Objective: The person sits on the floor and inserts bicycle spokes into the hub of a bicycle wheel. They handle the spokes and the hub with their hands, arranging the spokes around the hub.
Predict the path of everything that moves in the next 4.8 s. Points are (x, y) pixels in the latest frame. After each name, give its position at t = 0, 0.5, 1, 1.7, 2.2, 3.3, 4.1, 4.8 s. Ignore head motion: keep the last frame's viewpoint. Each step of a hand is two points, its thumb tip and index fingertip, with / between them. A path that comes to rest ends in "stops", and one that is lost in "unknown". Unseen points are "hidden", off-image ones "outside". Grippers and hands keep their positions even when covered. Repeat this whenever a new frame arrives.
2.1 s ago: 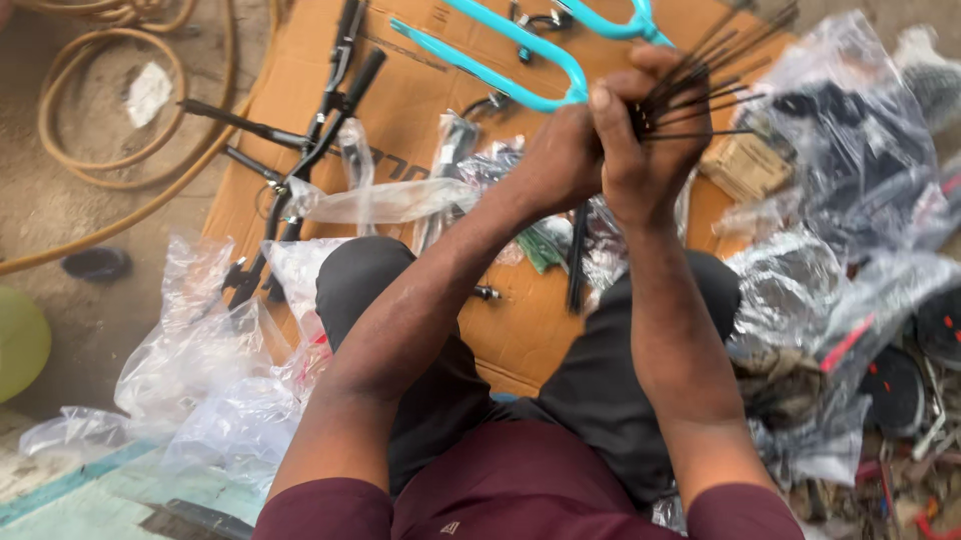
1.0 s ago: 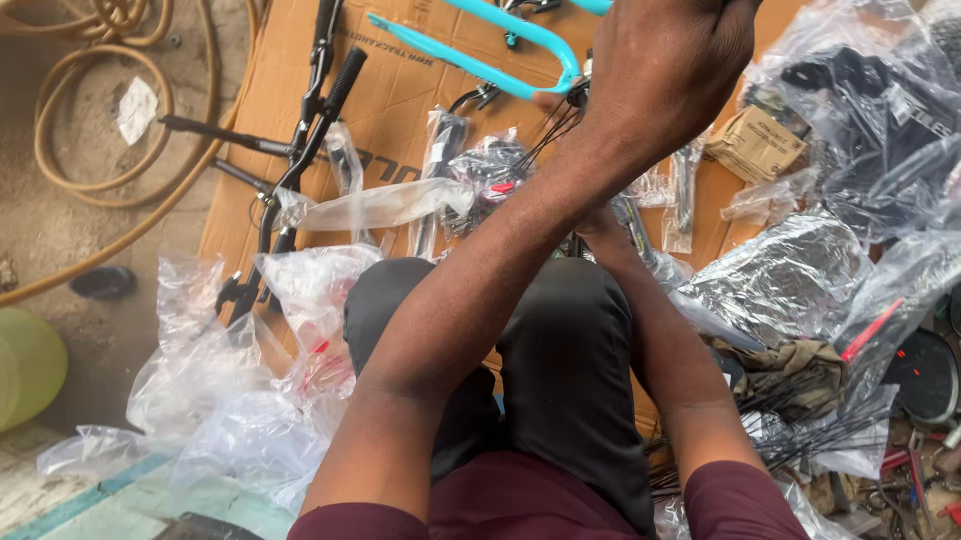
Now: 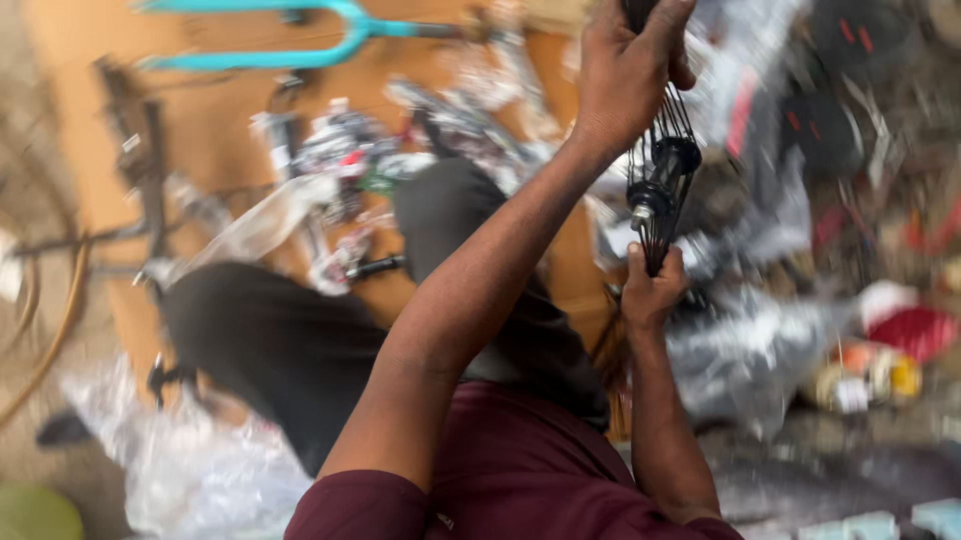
black hub laced with spokes: (661, 177) (748, 296) (746, 343) (755, 313) (707, 323) stops
bundle of black spokes: (435, 135) (435, 135) (435, 135) (435, 135) (435, 135) (435, 135) (424, 155) (424, 154)
left hand: outside/(676, 35) (814, 211)/(810, 203) (811, 281)/(813, 237) (794, 245)/(801, 213) (449, 117)/(440, 55) (293, 152)/(284, 129) (412, 267)/(410, 255) (426, 281)/(428, 281)
right hand: (635, 245)/(647, 250) (688, 364)/(702, 363) (687, 394)/(710, 401) (767, 309)/(840, 321) (570, 116)/(627, 54) (410, 218)/(408, 200) (480, 227)/(495, 216) (486, 206)/(494, 208)

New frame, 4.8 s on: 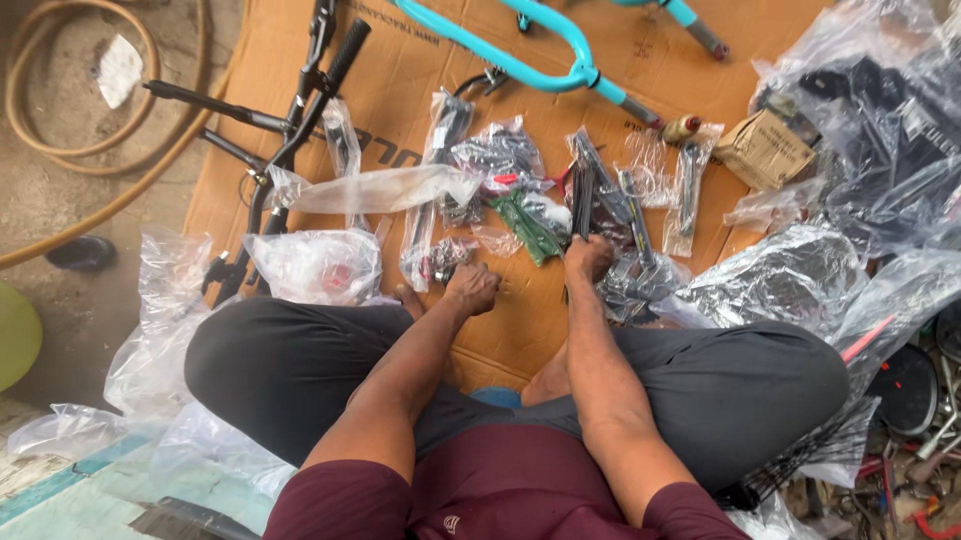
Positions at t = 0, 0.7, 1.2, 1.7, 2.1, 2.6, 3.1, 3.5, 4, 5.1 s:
bare black wheel hub: hidden (493, 220) (536, 140) (505, 222) (525, 257) (529, 229) (573, 218) (569, 219) (573, 219) (523, 204)
bundle of black spokes: (581, 207) (581, 210) (605, 175) (687, 158) (805, 197) (817, 224) (854, 306) (847, 315) (846, 309) (754, 327)
left hand: (491, 287)/(491, 285) (512, 221)/(499, 218) (582, 137)/(552, 132) (536, 152)/(508, 124) (598, 218)/(596, 177) (567, 149)/(544, 140) (628, 202)/(608, 156) (627, 200)/(608, 156) (631, 199)/(612, 158) (591, 160)/(576, 139)
right hand: (576, 234)/(581, 238) (579, 219)/(582, 224) (588, 188)/(585, 194) (655, 138)/(647, 141) (722, 171)/(701, 158) (733, 195)/(712, 178) (785, 250)/(792, 211) (739, 245)/(739, 211) (745, 241)/(744, 207) (676, 351)/(657, 346)

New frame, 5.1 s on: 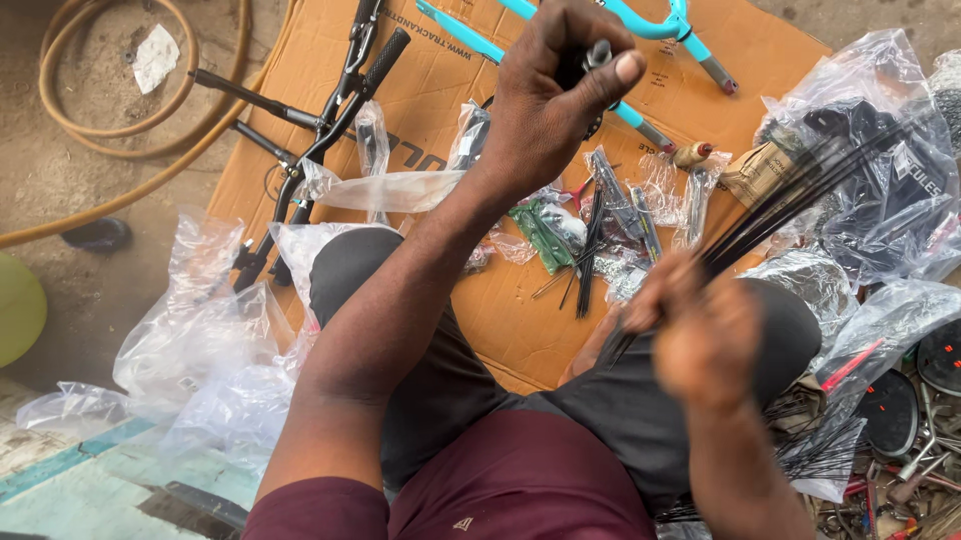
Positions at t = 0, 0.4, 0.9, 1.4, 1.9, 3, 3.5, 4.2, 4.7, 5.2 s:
bare black wheel hub: (586, 67) (578, 66) (583, 65) (587, 58) (588, 60) (578, 64) (546, 47) (552, 52) (551, 58) (602, 85)
bundle of black spokes: (758, 225) (648, 277) (719, 110) (711, 109) (765, 110) (690, 116) (755, 129) (691, 109) (688, 128) (755, 133)
left hand: (634, 69)/(621, 55) (626, 74)/(635, 45) (638, 69)/(621, 53) (640, 68)/(613, 64) (636, 64)/(608, 68) (627, 53)/(615, 44) (584, 33)/(572, 42) (599, 34)/(594, 47) (594, 37)/(573, 68) (643, 82)/(625, 95)
right hand: (682, 277)/(664, 279) (650, 309)/(628, 308) (722, 80)/(714, 86) (700, 99)/(689, 105) (728, 92)/(716, 98) (676, 128)/(668, 131) (738, 107)/(730, 120) (688, 95)/(684, 94) (686, 111)/(673, 112) (765, 104)/(750, 108)

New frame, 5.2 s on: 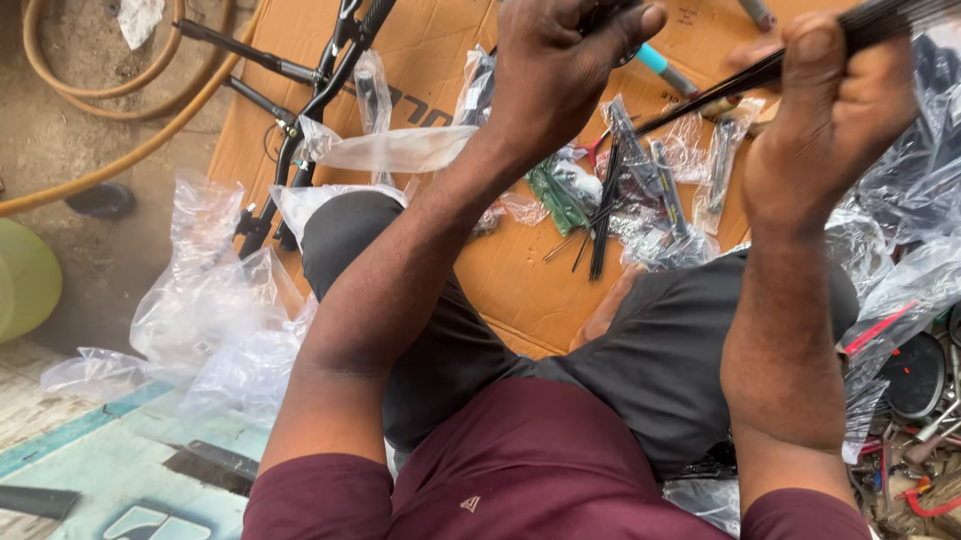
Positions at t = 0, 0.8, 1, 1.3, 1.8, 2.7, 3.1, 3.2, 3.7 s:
bare black wheel hub: (604, 18) (615, 35) (612, 34) (607, 31) (595, 36) stops
bundle of black spokes: (788, 63) (791, 47) (782, 39) (772, 29) (677, 50) (796, 38) (796, 38) (782, 34) (728, 84)
left hand: (652, 10)/(632, 28) (667, 25)/(644, 32) (665, 28)/(647, 27) (664, 25)/(645, 22) outside/(609, 21) (654, 38)/(642, 27) (659, 42)/(640, 31) (658, 41)/(640, 28) (640, 34)/(634, 28)
right hand: (801, 25)/(783, 32) (771, 49)/(751, 34) (747, 39)/(733, 27) (734, 35)/(722, 23) (662, 64)/(661, 77) (787, 28)/(765, 12) (760, 28)/(739, 20) (740, 26)/(717, 15) (748, 13)/(715, 41)

